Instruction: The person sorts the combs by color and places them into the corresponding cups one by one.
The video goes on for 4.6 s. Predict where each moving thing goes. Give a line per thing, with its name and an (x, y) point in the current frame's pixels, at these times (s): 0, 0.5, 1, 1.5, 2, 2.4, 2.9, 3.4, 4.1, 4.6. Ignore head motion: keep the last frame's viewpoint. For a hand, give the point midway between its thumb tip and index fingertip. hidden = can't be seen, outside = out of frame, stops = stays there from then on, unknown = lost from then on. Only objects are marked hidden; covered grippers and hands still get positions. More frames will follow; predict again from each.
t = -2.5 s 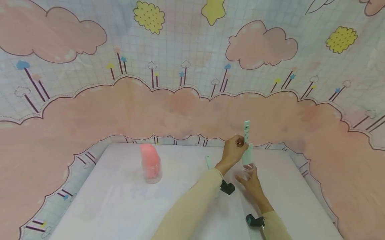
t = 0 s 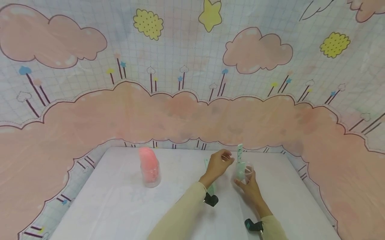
plain mint green wide-tooth comb: (211, 185) (211, 185) (211, 185) (211, 185) (211, 185) (202, 179) (203, 177) (202, 177) (197, 171) (196, 168)
left hand: (229, 157) (220, 157) (212, 163) (207, 167) (204, 172) (205, 175) (207, 178) (204, 177) (200, 170) (202, 167)

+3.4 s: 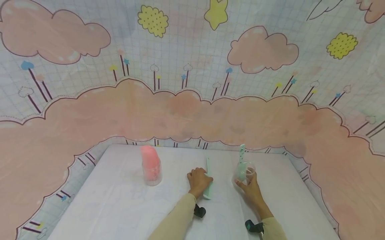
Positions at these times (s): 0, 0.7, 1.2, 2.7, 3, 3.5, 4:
plain mint green wide-tooth comb: (209, 179) (205, 173) (206, 169) (215, 159) (221, 156) (233, 153) (241, 152)
left hand: (206, 176) (202, 169) (203, 166) (212, 159) (218, 157) (228, 154) (236, 152)

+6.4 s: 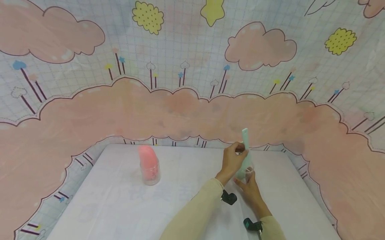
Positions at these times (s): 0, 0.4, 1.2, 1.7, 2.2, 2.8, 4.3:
plain mint green wide-tooth comb: (247, 153) (246, 153) (243, 159) (243, 163) stops
left hand: (243, 149) (242, 151) (239, 156) (238, 160) (237, 159) (230, 159) (191, 163)

